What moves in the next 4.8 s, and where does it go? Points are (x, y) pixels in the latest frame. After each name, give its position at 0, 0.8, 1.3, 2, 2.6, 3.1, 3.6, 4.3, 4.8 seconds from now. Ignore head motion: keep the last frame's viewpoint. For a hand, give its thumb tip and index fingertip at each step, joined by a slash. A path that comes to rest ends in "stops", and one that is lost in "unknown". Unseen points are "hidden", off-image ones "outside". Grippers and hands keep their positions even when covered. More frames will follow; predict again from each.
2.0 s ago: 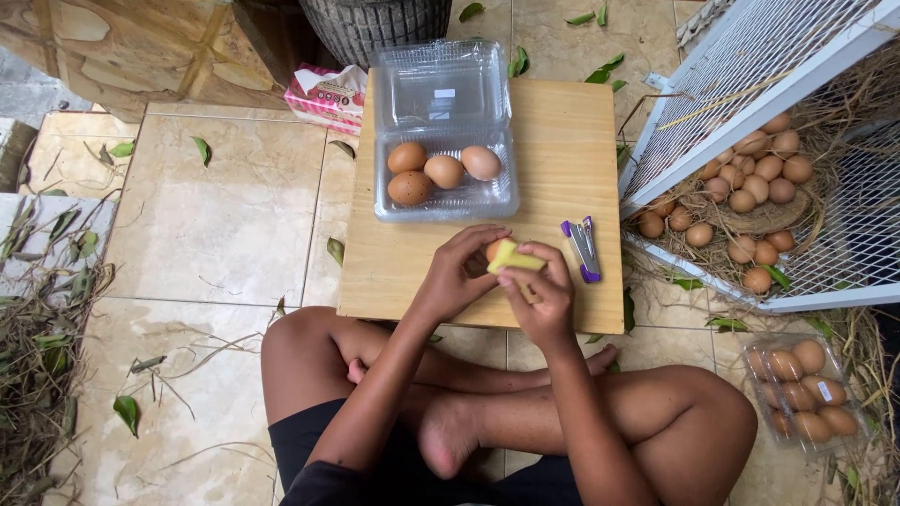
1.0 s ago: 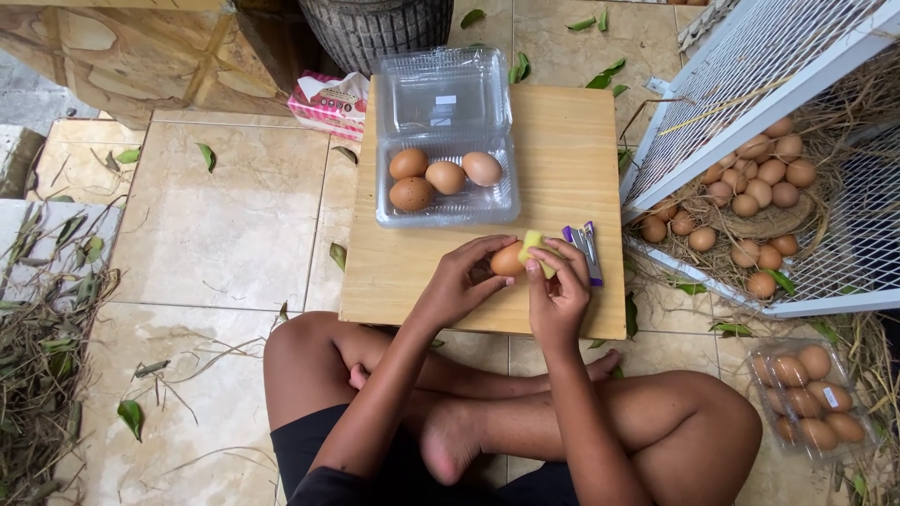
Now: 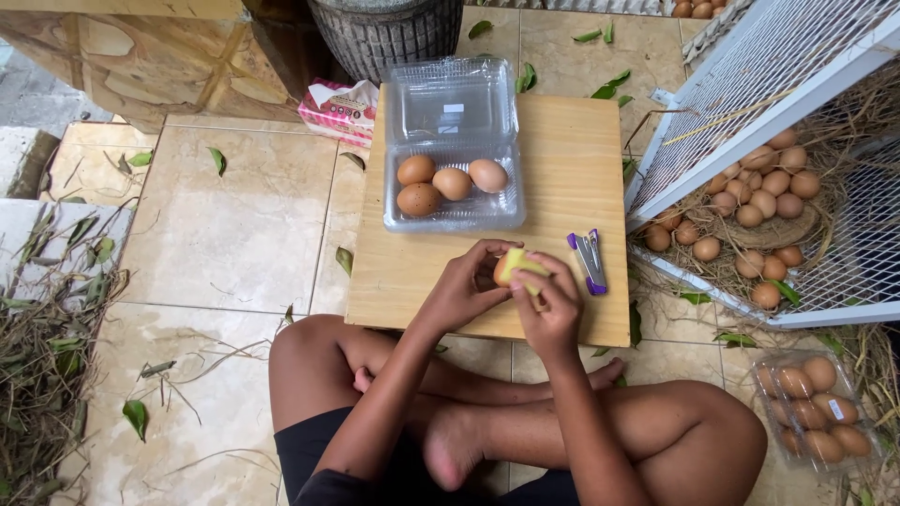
brown egg: (503, 271) (500, 274) (500, 268) (504, 263) (498, 260) (496, 261) (488, 247) (524, 232) (520, 229)
small yellow sponge: (520, 264) (514, 267) (518, 262) (525, 255) (511, 259) (510, 261) (500, 242) (556, 202) (545, 219)
left hand: (517, 290)/(513, 246) (515, 293)/(516, 248) (519, 287)/(515, 242) (514, 290)/(504, 233) (517, 280)/(510, 241) (516, 280)/(512, 240) (493, 271)/(504, 238) (537, 256)/(539, 217) (530, 259)/(536, 210)
right hand: (514, 281)/(514, 273) (511, 281)/(511, 272) (516, 279)/(516, 266) (528, 271)/(525, 256) (518, 277)/(512, 263) (514, 275)/(505, 264) (507, 253)/(501, 244) (561, 205)/(565, 195) (546, 227)/(546, 210)

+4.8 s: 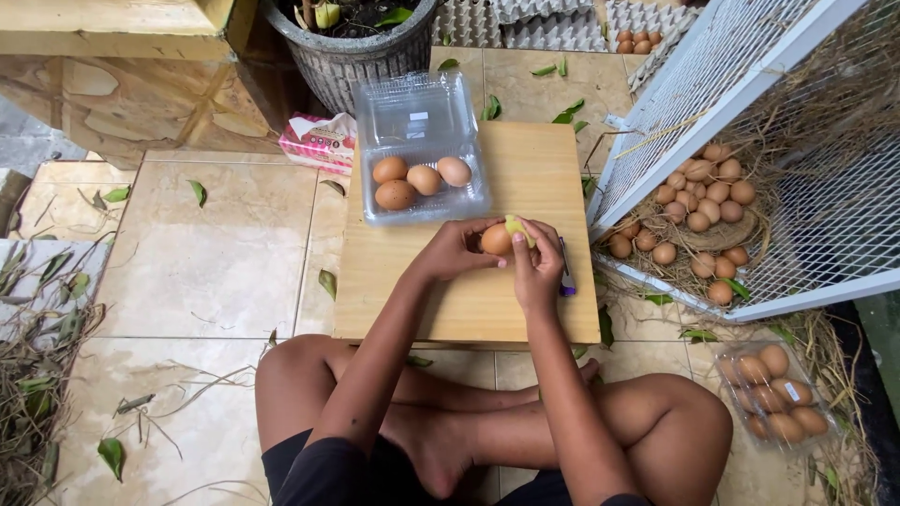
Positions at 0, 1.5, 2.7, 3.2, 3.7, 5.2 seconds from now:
right hand: (518, 236)/(516, 221) (509, 236)/(506, 230) (516, 238)/(510, 224) (509, 243)/(506, 230) (511, 244)/(509, 231) (503, 251)/(508, 249)

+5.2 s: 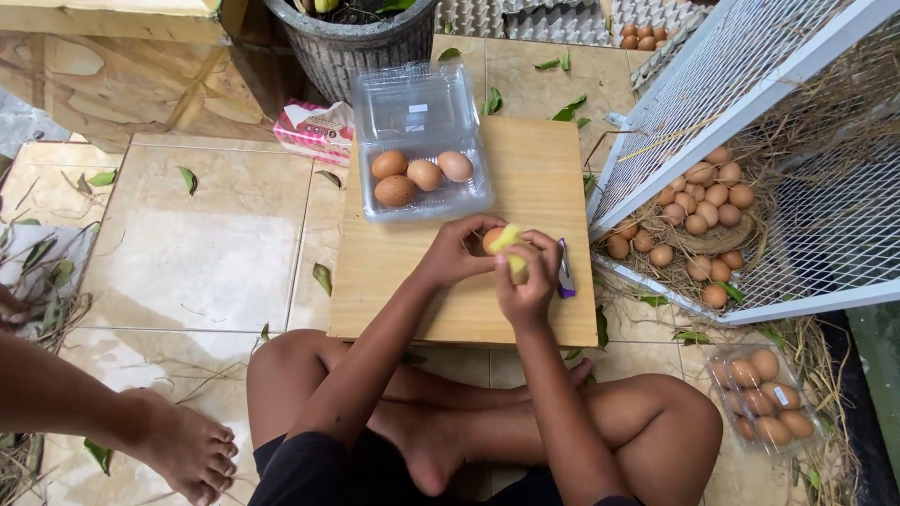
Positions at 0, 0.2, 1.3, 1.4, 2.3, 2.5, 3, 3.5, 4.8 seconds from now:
small yellow sponge: (510, 246) (518, 241) (492, 246) (507, 239) (493, 240) (506, 241) (502, 238) (505, 230) (499, 238)
left hand: (510, 262)/(506, 226) (508, 262)/(506, 228) (493, 252)/(489, 219) (493, 252)/(499, 212) (500, 261)/(505, 225) (497, 257)/(510, 211) (497, 254)/(511, 200) (514, 270)/(509, 224) (504, 265)/(502, 224)
right hand: (502, 253)/(508, 251) (515, 246)/(519, 246) (487, 253)/(491, 252) (503, 243)/(505, 245) (488, 250)/(490, 242) (506, 244)/(506, 233) (501, 245)/(498, 233) (510, 243)/(504, 233) (501, 251)/(497, 238)

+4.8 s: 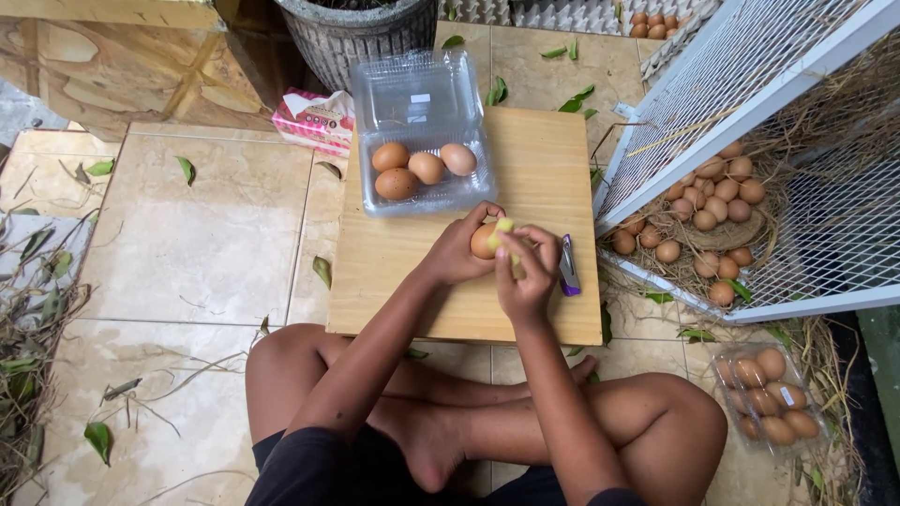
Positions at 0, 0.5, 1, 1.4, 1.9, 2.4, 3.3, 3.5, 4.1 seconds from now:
brown egg: (484, 242) (482, 233) (488, 233) (501, 233) stops
small yellow sponge: (502, 235) (499, 236) (506, 228) (520, 227) (515, 224) (511, 225) (505, 237) (510, 236) (514, 225)
left hand: (506, 262)/(505, 220) (500, 256)/(501, 213) (511, 251)/(512, 211) (504, 253)/(514, 205) (496, 261)/(509, 212) (496, 259)/(508, 206) (497, 265)/(511, 211) (495, 264)/(510, 217) (501, 259)/(515, 203)
right hand: (504, 248)/(500, 235) (490, 247)/(481, 240) (503, 240)/(499, 227) (522, 232)/(525, 215) (518, 239)/(519, 224) (518, 242)/(514, 222) (505, 249)/(507, 243) (511, 248)/(513, 241) (520, 235)/(519, 226)

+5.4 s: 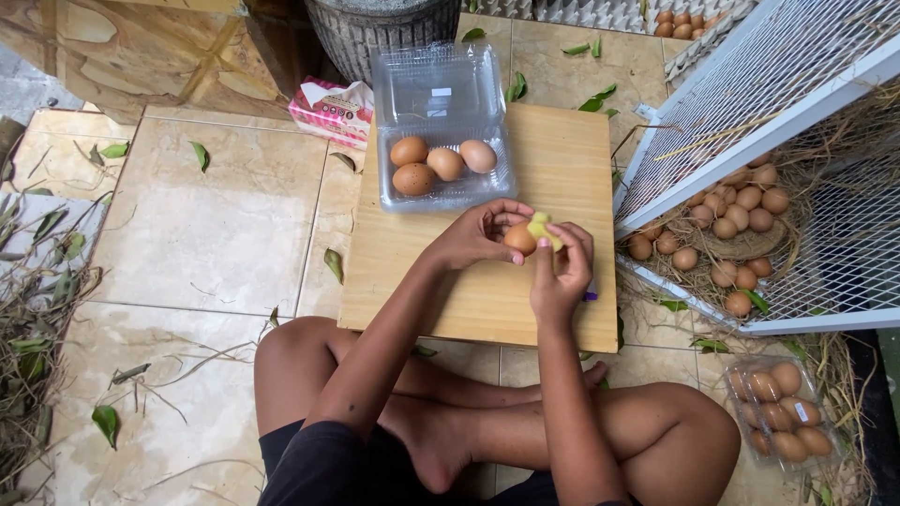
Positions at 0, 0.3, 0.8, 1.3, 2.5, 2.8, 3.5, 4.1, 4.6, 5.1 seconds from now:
left hand: (524, 265)/(533, 212) (522, 266)/(531, 218) (521, 278)/(534, 208) (528, 279)/(541, 216) (528, 267)/(531, 210) (529, 260)/(525, 194) (527, 251)/(520, 202) (524, 253)/(507, 209) (518, 242)/(518, 184) (513, 227)/(529, 200)
right hand: (544, 240)/(547, 228) (533, 244)/(535, 233) (534, 246)/(533, 240) (533, 247)/(524, 246) (549, 243)/(549, 230) (546, 241)/(548, 228) (549, 241)/(556, 229) (538, 246)/(542, 235) (544, 248)/(548, 234) (541, 244)/(545, 229)

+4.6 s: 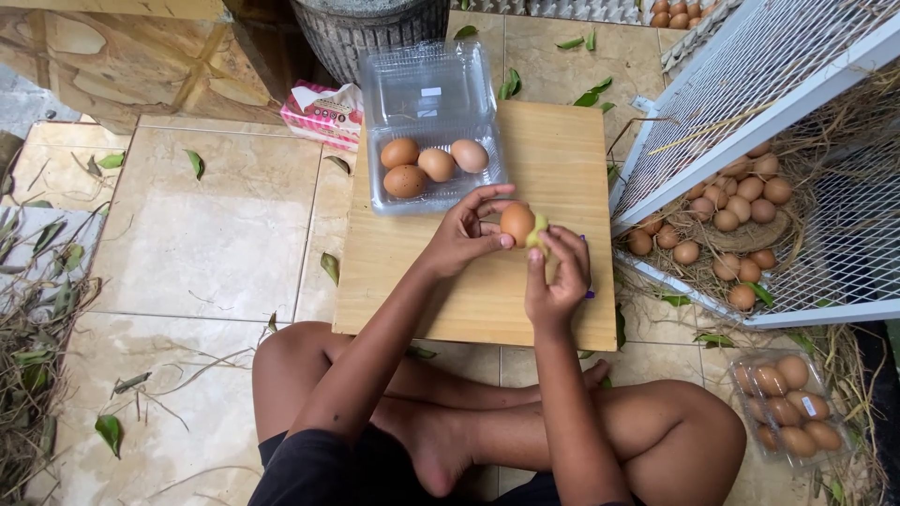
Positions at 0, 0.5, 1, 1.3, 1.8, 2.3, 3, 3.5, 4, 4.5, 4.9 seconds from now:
left hand: (511, 242)/(510, 184) (505, 228)/(521, 199) (509, 233)/(523, 204) (511, 228)/(530, 203) (515, 231)/(532, 205) (516, 229)/(534, 205) (515, 234)/(529, 207) (528, 258)/(530, 200) (527, 257)/(533, 204) stops
right hand: (537, 248)/(541, 233) (534, 244)/(537, 228) (542, 241)/(548, 223) (550, 243)/(554, 227) (556, 246)/(560, 223) (553, 245)/(556, 228) (556, 244)/(555, 230) (548, 238)/(550, 223) (552, 239)/(555, 218) (550, 241)/(553, 227) (521, 247)/(514, 242)

